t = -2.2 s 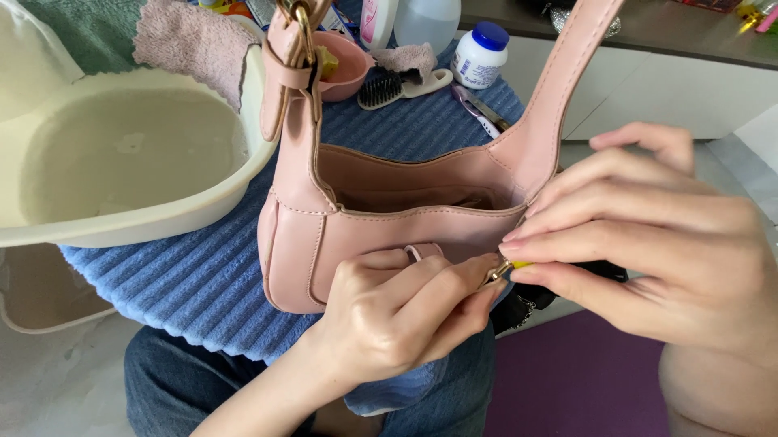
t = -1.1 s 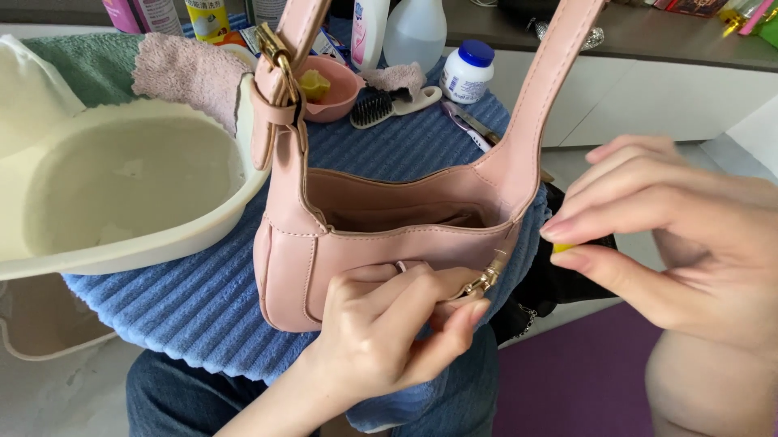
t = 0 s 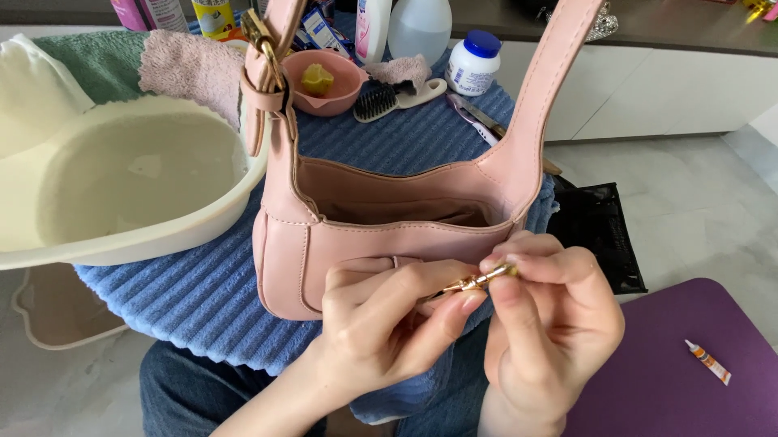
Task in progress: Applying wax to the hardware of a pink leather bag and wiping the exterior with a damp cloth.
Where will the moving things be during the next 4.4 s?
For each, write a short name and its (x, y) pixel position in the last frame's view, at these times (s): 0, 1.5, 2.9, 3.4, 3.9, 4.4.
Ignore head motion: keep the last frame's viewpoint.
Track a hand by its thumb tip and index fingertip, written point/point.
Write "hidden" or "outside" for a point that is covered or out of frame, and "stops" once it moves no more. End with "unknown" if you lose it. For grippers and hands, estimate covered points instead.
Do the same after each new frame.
small yellow wax piece: (512, 271) (462, 277) (483, 277) (458, 284) (476, 286) (553, 260)
left hand: (474, 294)/(468, 282) (439, 289)/(429, 281) (427, 286)/(418, 280) (428, 287)/(420, 277) (435, 297)/(427, 284) (487, 337)/(469, 270)
right hand: (499, 289)/(519, 276) (454, 287)/(472, 282) (480, 279)/(495, 273) (459, 286)/(474, 273) (475, 286)/(487, 275) (564, 269)/(568, 262)

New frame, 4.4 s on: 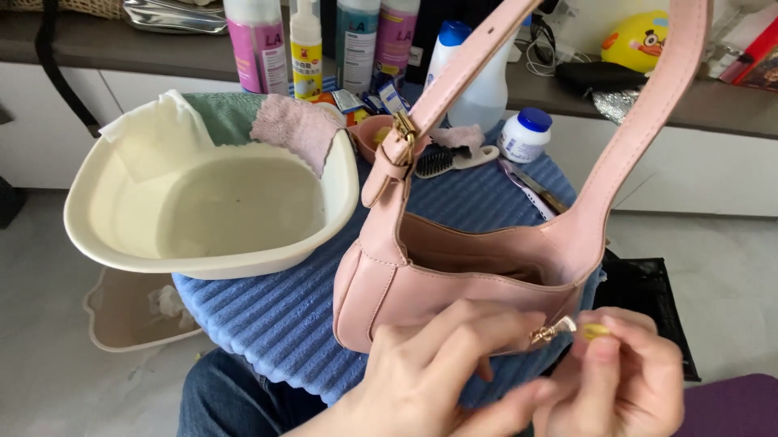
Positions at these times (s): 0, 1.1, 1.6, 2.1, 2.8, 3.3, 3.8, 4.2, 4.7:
pink leather handbag: (459, 291) (461, 294) (462, 289) (462, 297) (474, 299) (469, 291) (485, 296) (481, 290) (478, 286)
small yellow wax piece: (594, 330) (531, 316) (524, 318) (539, 342) hidden hidden hidden (460, 198) (460, 198)
pink fluffy cloth: (295, 127) (295, 127) (295, 127) (295, 127) (295, 127) (295, 127) (295, 127) (308, 146) (265, 184)
left hand: (538, 385)/(526, 325) (510, 347)/(501, 304) (514, 342)/(505, 303) (524, 337)/(515, 314) (493, 353)/(478, 275) (330, 326)/(306, 297) (255, 151)/(257, 131) (314, 128)/(322, 124) (263, 156)/(287, 158)
right hand: (605, 340)/(609, 334) (540, 329)/(544, 331) (519, 333)/(560, 319) (540, 357)/(591, 351) (487, 203)/(484, 192) (468, 195)/(461, 183) (463, 187)/(465, 174) stops

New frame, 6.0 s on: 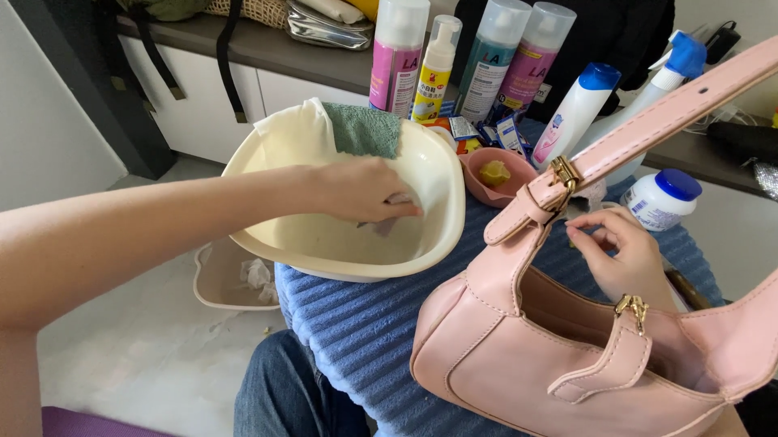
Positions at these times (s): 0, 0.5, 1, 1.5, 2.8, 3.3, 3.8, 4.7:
pink leather handbag: (571, 356) (573, 355) (573, 353) (572, 351) (574, 355) (513, 376) (508, 358) (448, 318)
pink fluffy cloth: (387, 214) (390, 196) (394, 187) (397, 177) (354, 219) (354, 219) (354, 219) (371, 236)
left hand: (417, 210)/(380, 213) (366, 205)/(408, 194) (415, 207)/(382, 193) (404, 192)/(398, 172) (378, 264)/(361, 237) (420, 343)/(421, 271) (435, 341)/(438, 262) (288, 283)/(260, 275)
right hand: (574, 239)/(571, 233) (575, 239)/(572, 234) (576, 236)/(574, 231) (577, 236)/(574, 232) (708, 59)/(691, 56) unknown

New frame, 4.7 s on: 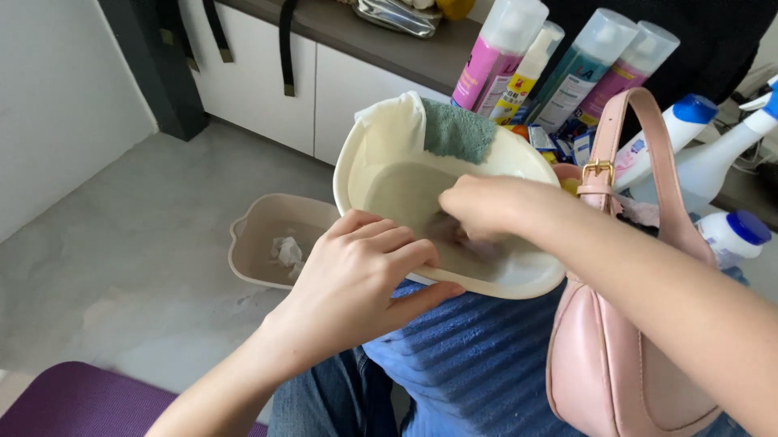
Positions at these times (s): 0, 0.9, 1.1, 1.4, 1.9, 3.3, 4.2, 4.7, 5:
pink fluffy cloth: (464, 234) (420, 180) (437, 139) (441, 136) (450, 181) hidden (532, 147) hidden hidden
left hand: (453, 284)/(421, 272) (455, 278)/(426, 266) (456, 279)/(424, 268) (457, 278)/(425, 268) (458, 278)/(426, 268) (470, 271)/(431, 255) (509, 139)/(517, 120) (493, 136)/(483, 103) (474, 117)/(471, 108)
right hand: (470, 237)/(470, 230) (423, 168)/(434, 185) (426, 142)/(439, 162) (436, 149)/(435, 118) (407, 132)/(445, 178) (443, 119)/(433, 102) (499, 52)/(460, 129) (518, 15)/(513, 107) (516, 39)/(515, 103)

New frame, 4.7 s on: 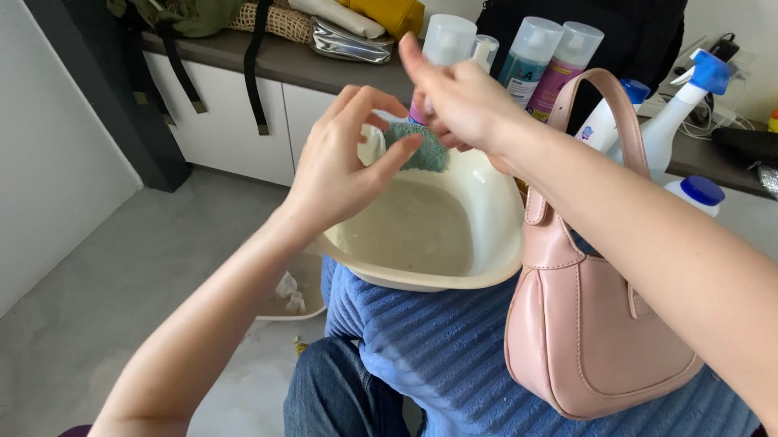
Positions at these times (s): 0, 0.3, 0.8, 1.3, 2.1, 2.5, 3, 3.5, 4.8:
pink fluffy cloth: hidden hidden hidden (415, 130) (418, 118) (415, 124) (394, 197) hidden (412, 133)
left hand: (413, 143)/(400, 116) (394, 129)/(393, 122) (389, 125)/(393, 123) (423, 168)/(404, 87) (437, 167)/(410, 94) (389, 161)/(375, 101) (389, 148)/(399, 118) (375, 165)/(379, 156) (415, 158)/(412, 116)
right hand: (408, 41)/(427, 115) (417, 59)/(428, 112) (411, 65)/(408, 103) (407, 78)/(386, 115) (390, 132)/(387, 131) (384, 120)/(397, 112) (355, 193)/(361, 191) (397, 62)/(437, 131) (419, 108)/(406, 125)

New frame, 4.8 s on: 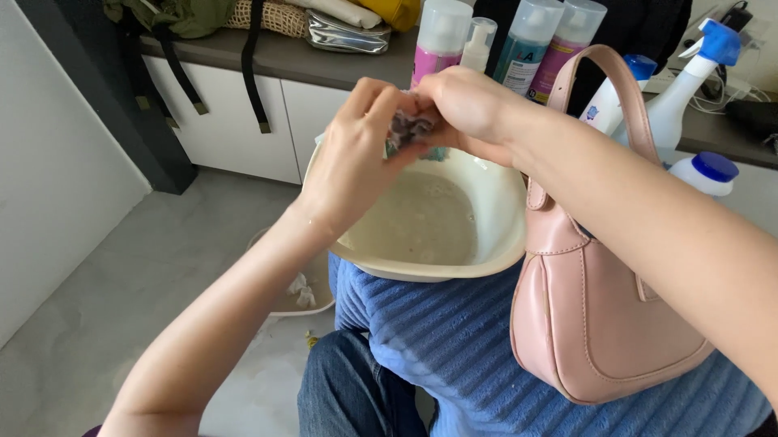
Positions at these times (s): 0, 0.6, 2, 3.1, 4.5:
pink leather handbag: (610, 303) (610, 303) (610, 303) (610, 303) (661, 338)
pink fluffy cloth: (411, 124) (423, 119) hidden outside (652, 398)
left hand: (416, 149)/(410, 106) (413, 128)/(424, 110) (359, 100)/(376, 105) (683, 365)/(687, 328) (665, 407)/(622, 276)
right hand: (417, 97)/(405, 115) (394, 46)/(390, 96) (373, 47)/(409, 105) outside (622, 412)/(615, 410)

